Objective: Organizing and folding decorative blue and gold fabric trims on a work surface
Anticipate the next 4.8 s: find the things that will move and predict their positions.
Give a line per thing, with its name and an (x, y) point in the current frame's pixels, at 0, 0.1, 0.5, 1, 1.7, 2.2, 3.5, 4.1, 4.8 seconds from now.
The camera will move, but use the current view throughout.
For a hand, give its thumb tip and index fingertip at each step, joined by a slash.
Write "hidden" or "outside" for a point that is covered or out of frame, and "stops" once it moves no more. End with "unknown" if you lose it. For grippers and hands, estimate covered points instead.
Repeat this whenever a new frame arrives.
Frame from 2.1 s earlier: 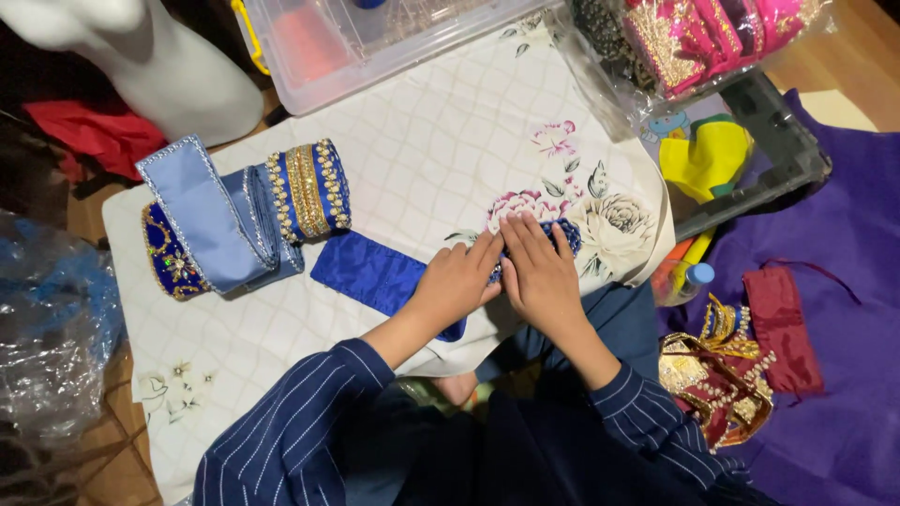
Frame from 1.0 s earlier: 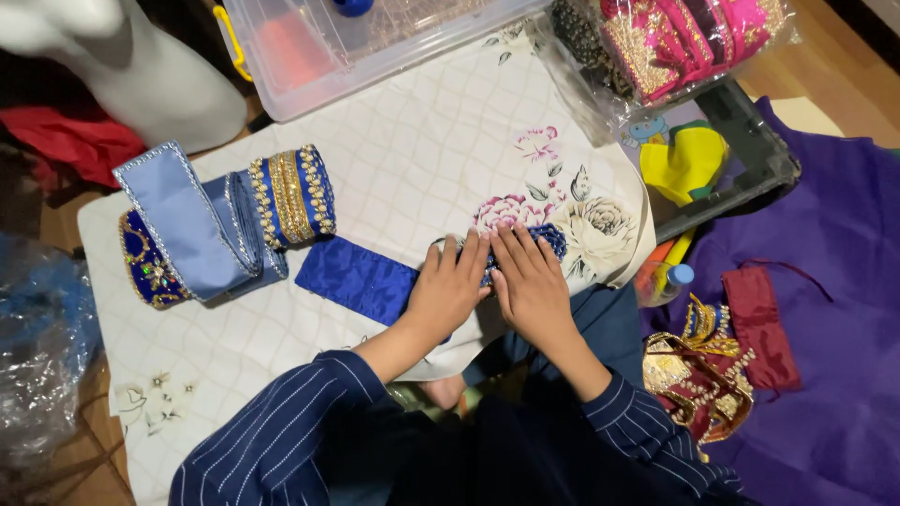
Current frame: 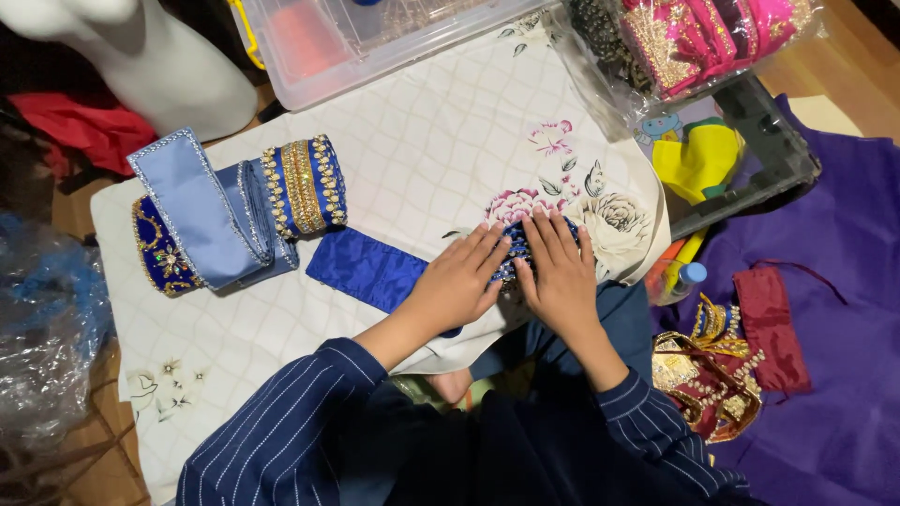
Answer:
left hand: (498, 284)/(509, 235) (501, 282)/(509, 236) (498, 284)/(514, 240) (487, 291)/(515, 239) (496, 287)/(498, 220) (485, 293)/(472, 239) (442, 273)/(447, 282) (486, 275)/(495, 223) (480, 246)/(490, 229)
right hand: (515, 258)/(523, 216) (513, 257)/(521, 215) (536, 247)/(541, 208) (539, 248)/(536, 216) (508, 259)/(508, 219) (502, 286)/(507, 221) (475, 263)/(499, 218) (503, 277)/(501, 215) (509, 279)/(507, 226)

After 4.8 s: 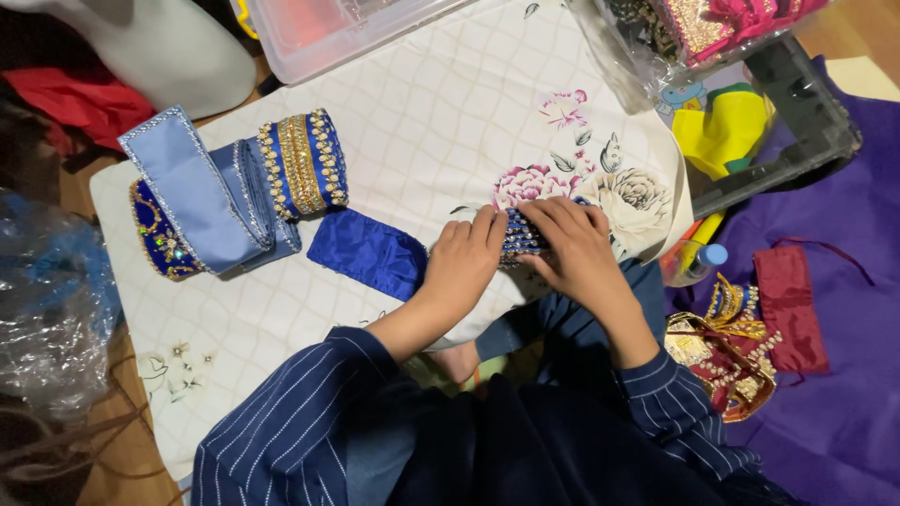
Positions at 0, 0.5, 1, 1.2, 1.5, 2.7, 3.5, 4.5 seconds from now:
blue and gold beaded fabric trim roll: (532, 232) (530, 229) (532, 233) (533, 235) (540, 237) (551, 237) (504, 242) (538, 238)
left hand: (492, 228)/(502, 209) (487, 231)/(502, 208) (487, 239)/(519, 212) (488, 244)/(519, 215) (488, 260)/(508, 213) (491, 241)/(480, 246) (529, 248)/(470, 192) (538, 278)/(510, 191)
right hand: (522, 261)/(521, 205) (506, 275)/(518, 207) (541, 269)/(553, 204) (538, 271)/(551, 206) (555, 263)/(556, 200) (568, 268)/(594, 229) (502, 295)/(526, 266) (573, 237)/(546, 236)

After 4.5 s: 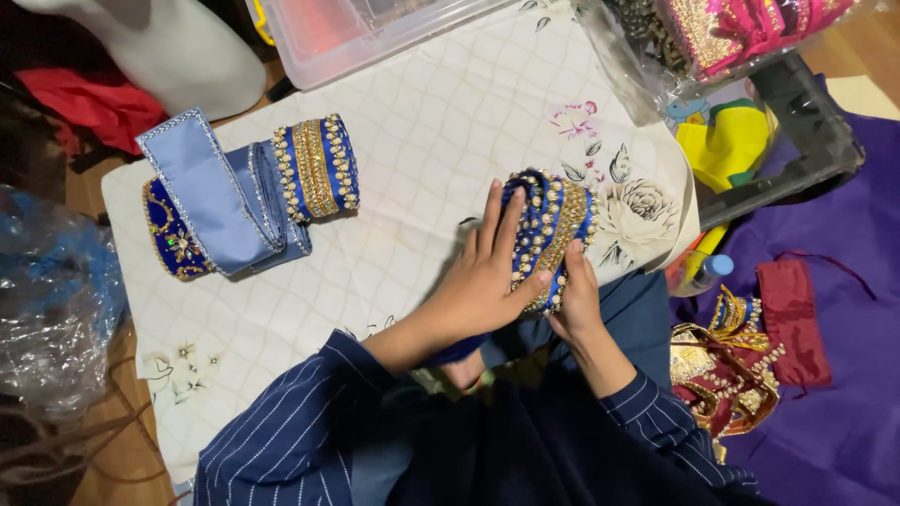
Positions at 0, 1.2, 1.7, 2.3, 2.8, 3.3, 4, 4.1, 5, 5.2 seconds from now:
blue and gold beaded fabric trim roll: (543, 236) (522, 241) (515, 244) (517, 245) (516, 240) (516, 239) (523, 244) (522, 244) (517, 242) (513, 244)
left hand: (543, 274)/(517, 188) (491, 276)/(502, 212) (492, 278)/(500, 210) (493, 279)/(501, 208) (512, 278)/(499, 205) (496, 249)/(498, 204) (498, 272)/(504, 217) (495, 270)/(503, 217) (488, 271)/(493, 212) (485, 274)/(492, 212)
right hand: (577, 236)/(550, 235) (528, 244)/(523, 206) (516, 243)/(519, 199) (534, 246)/(535, 235) (522, 249)/(523, 248) (521, 248)/(512, 240) (539, 268)/(535, 208) (539, 269)/(533, 211) (528, 268)/(519, 208) (520, 273)/(518, 209)

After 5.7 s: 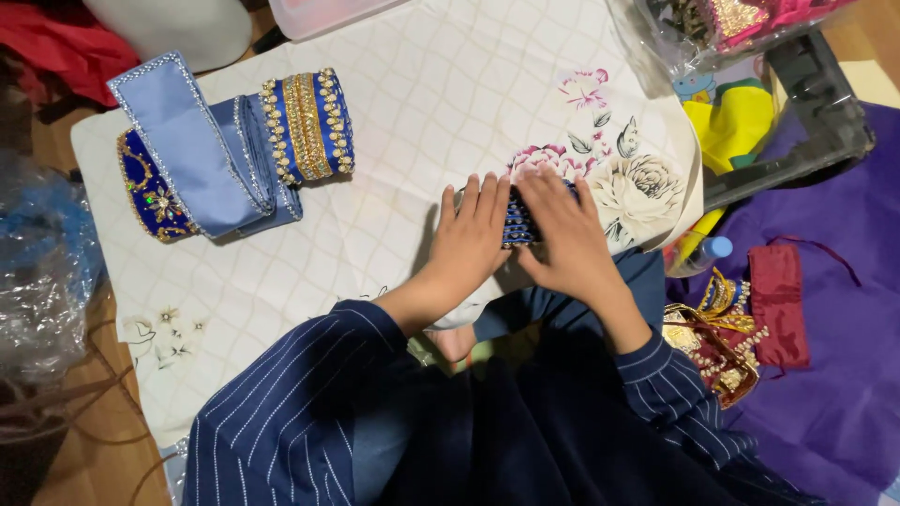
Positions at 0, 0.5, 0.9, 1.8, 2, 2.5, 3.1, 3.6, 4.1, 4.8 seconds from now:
blue and gold beaded fabric trim roll: (519, 218) (541, 208) (551, 224) (534, 203) (533, 221) (561, 211) (511, 215) (519, 207) (519, 211) (515, 222)
left hand: (501, 248)/(503, 177) (506, 252)/(508, 180) (543, 263)/(514, 197) (491, 248)/(497, 181) (475, 244)/(503, 182) (488, 241)/(468, 212) (487, 222)/(471, 216) (548, 263)/(489, 203) (507, 277)/(491, 191) (471, 275)/(484, 189)
right hand: (520, 253)/(517, 178) (613, 209)/(634, 192) (603, 215)/(554, 199) (579, 221)/(643, 161) (548, 260)/(586, 172) (582, 239)/(640, 192) (508, 250)/(563, 234) (473, 278)/(533, 256) (463, 298)/(542, 261) (476, 243)/(491, 188)

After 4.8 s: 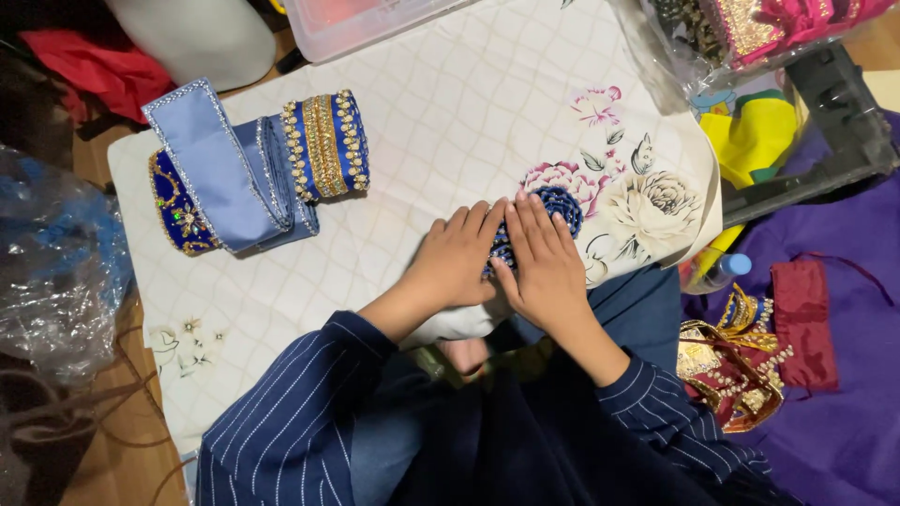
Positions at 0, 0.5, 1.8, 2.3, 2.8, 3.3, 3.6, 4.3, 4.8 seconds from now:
blue and gold beaded fabric trim roll: (529, 235) (520, 230) (518, 231) (523, 232) (512, 227) (515, 236) (515, 236) (510, 237) (508, 240)
left hand: (485, 286)/(498, 202) (484, 268)/(494, 196) (479, 263)/(480, 195) (493, 277)/(496, 199) (491, 270)/(441, 210) (490, 272)/(475, 221) (495, 264)/(465, 195) (479, 276)/(494, 201) (483, 268)/(497, 208)
right hand: (490, 255)/(505, 201) (495, 253)/(513, 197) (519, 261)/(515, 199) (534, 258)/(554, 188) (530, 260)/(562, 184) (542, 267)/(542, 199) (542, 266)/(536, 202) (514, 224)/(513, 189) (513, 227)/(511, 213)

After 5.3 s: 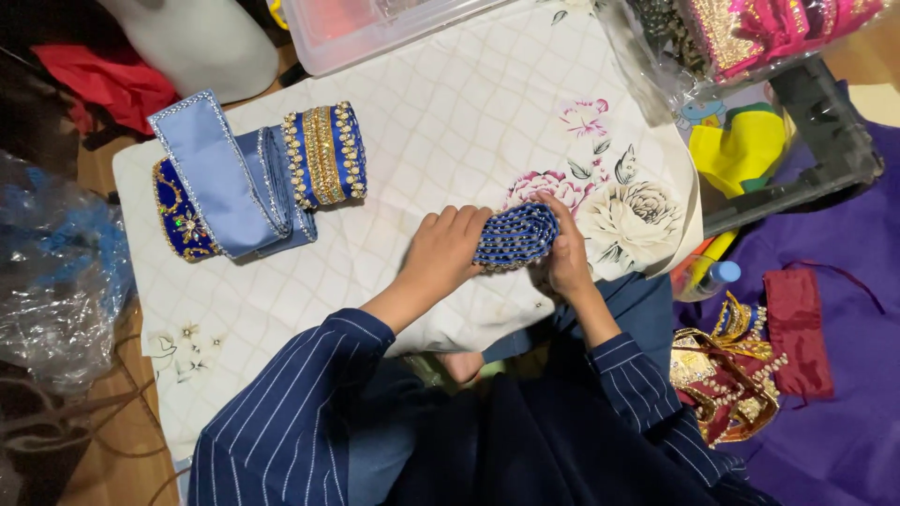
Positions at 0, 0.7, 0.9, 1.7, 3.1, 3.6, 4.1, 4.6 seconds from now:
left hand: (475, 263)/(487, 207) (513, 269)/(490, 196) (504, 267)/(489, 195) (482, 262)/(488, 199) (518, 226)/(487, 229) (515, 241)/(478, 172) (514, 268)/(488, 193) (505, 273)/(490, 200)
right hand: (562, 239)/(539, 190) (541, 226)/(539, 196) (525, 223)/(525, 192) (500, 228)/(507, 225) (534, 226)/(534, 218) (517, 253)/(543, 218) (546, 271)/(521, 209) (535, 275)/(513, 213)

